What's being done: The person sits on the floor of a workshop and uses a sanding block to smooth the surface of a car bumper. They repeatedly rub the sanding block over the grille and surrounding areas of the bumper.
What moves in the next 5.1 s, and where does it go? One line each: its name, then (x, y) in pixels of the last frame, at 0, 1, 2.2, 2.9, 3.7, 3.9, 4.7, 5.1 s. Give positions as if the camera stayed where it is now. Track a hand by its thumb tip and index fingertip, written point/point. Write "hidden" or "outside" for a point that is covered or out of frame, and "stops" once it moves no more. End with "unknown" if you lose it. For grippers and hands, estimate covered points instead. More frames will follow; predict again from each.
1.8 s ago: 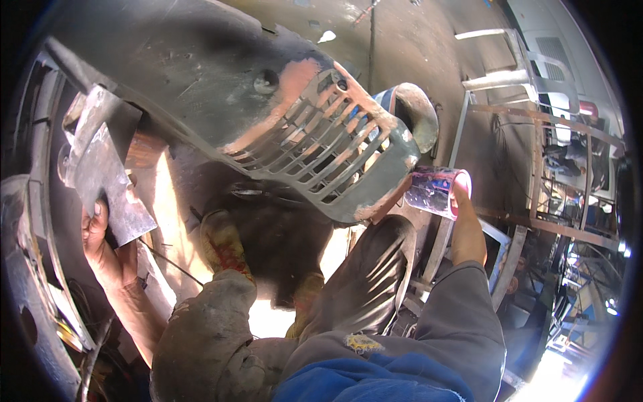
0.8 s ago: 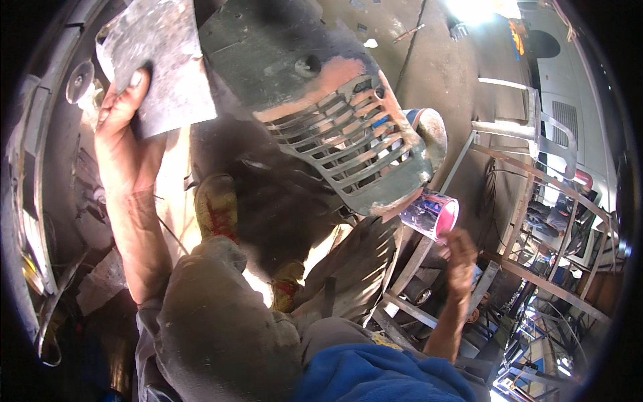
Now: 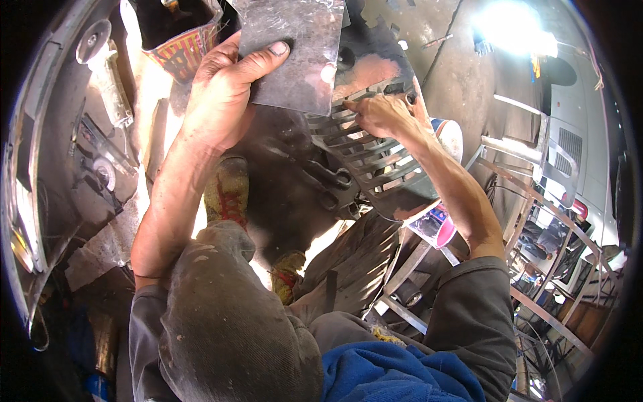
right hand: (361, 117)/(345, 101) (357, 123)/(358, 103) (349, 122)/(345, 106) (349, 126)/(353, 104) (357, 129)/(358, 110) (357, 131)/(360, 115) (349, 120)/(353, 118) (348, 129)/(357, 104)

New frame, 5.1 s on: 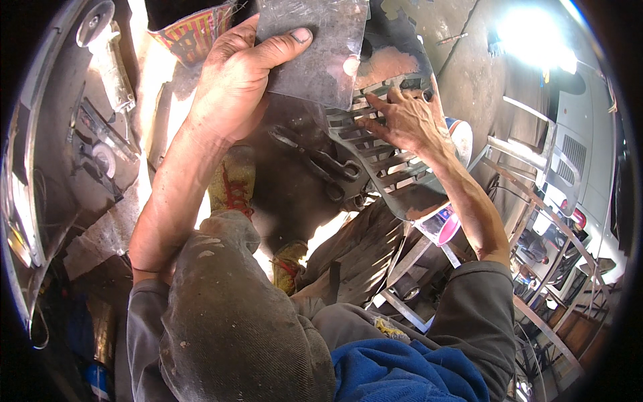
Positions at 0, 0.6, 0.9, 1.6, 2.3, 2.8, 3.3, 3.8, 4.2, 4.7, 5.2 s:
metal spreader with pink filler dab: (313, 48) (311, 48) (311, 44) (266, 43) (258, 34) (303, 28) (316, 46) stops
left hand: (303, 32)/(304, 18) (305, 29)/(307, 15) (297, 34)/(298, 19) (253, 41)/(246, 24) (245, 34)/(236, 11) (285, 23)/(287, 7) (313, 38)/(316, 24) (309, 40)/(314, 25) (310, 40)/(314, 25) (308, 40)/(312, 24) (305, 39)/(307, 21)
right hand: (362, 122)/(372, 97) (347, 119)/(366, 103) (384, 116)/(399, 91) (430, 212)/(424, 212) (423, 249)/(420, 248) (456, 188)/(458, 166) (365, 118)/(359, 100) (366, 120)/(368, 102) (360, 127)/(372, 99) (347, 129)/(364, 101) (345, 126)/(361, 101)

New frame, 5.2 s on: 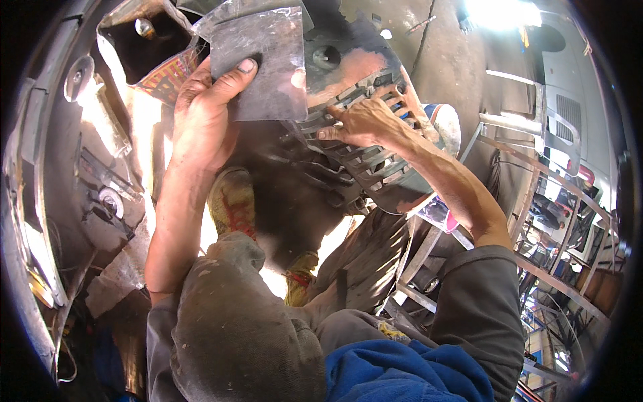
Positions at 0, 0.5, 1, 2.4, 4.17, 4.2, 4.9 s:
plain gray metal spreader: (229, 13) (219, 18) (211, 21) (196, 31) (193, 32) (193, 32) (188, 27)
left hand: (248, 64)/(250, 44) (246, 64)/(247, 45) (244, 62)/(249, 46) (243, 62)/(249, 45) (241, 61)/(247, 45) (241, 61)/(247, 45) (226, 62)/(233, 45)
right hand: (322, 134)/(337, 105) (327, 130)/(345, 95) (330, 131)/(350, 100) (335, 128)/(355, 117) (328, 134)/(352, 125) (327, 134)/(352, 125) (398, 89)/(396, 98)

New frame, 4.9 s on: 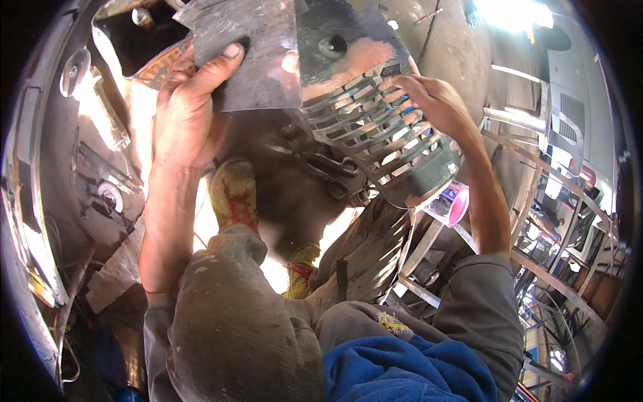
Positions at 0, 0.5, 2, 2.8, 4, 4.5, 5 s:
metal spreader with pink filler dab: (251, 55) (246, 43) (269, 56) (265, 64) (267, 59) (243, 65) (186, 88)
plain gray metal spreader: (189, 14) outside (210, 14) (205, 17) (206, 16) (217, 2) (193, 5)
left hand: (229, 50)/(236, 33) (216, 50)/(222, 36) (250, 51)/(252, 36) (244, 60)/(243, 45) (252, 57)/(254, 38) (220, 74)/(226, 52) (163, 105)/(162, 87)
right hand: (406, 81)/(402, 91) (417, 224)/(408, 234) (428, 133)/(419, 115) (402, 130)/(396, 107) (396, 137)/(411, 117) (480, 181)/(475, 188) (419, 222)/(401, 229)

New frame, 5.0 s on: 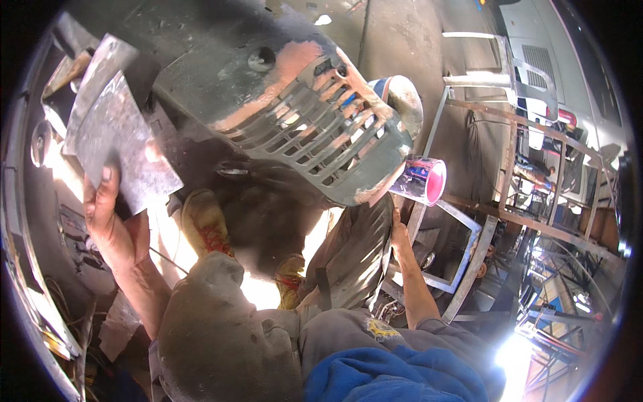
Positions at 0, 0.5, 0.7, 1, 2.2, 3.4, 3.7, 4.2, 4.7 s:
metal spreader with pink filler dab: (123, 146) (132, 146) (128, 149) (123, 156) (105, 167) (127, 157) (238, 78) (219, 73) (218, 59)
plain gray metal spreader: (109, 72) (126, 67) (121, 68) (112, 72) (88, 90) (78, 114) hidden hidden hidden
left hand: (105, 168)/(106, 149) (111, 171)/(111, 150) (107, 170)/(110, 147) (106, 186)/(105, 158) (96, 197)/(93, 169) (105, 181)/(107, 148) (192, 36)/(212, 4) (193, 22)/outside outside
right hand: (397, 210)/(382, 220) (395, 211)/(389, 223) (423, 152)/(426, 148) (361, 81)/(364, 75) (352, 77)/(351, 71) (368, 57)/(358, 48) outside outside (304, 43)/(261, 9)

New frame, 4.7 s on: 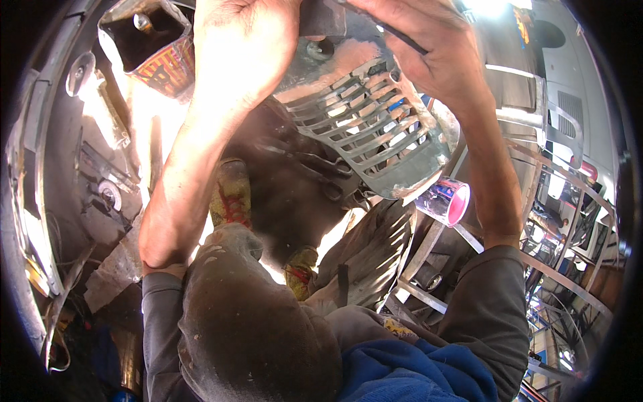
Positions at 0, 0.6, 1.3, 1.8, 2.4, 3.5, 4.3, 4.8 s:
metal spreader with pink filler dab: (321, 17) (254, 136) (232, 190) hidden hidden (163, 187) (262, 213) (168, 102)
plain gray metal spreader: hidden hidden (501, 196) (439, 272) (527, 263) hidden hidden (542, 123)
left hand: outside outside (224, 189)/(229, 175) unknown
right hand: (387, 32)/outside (399, 23)/outside (497, 200)/(502, 193) (444, 279)/(447, 276) (544, 247)/(553, 229) (577, 71)/(578, 59) unknown

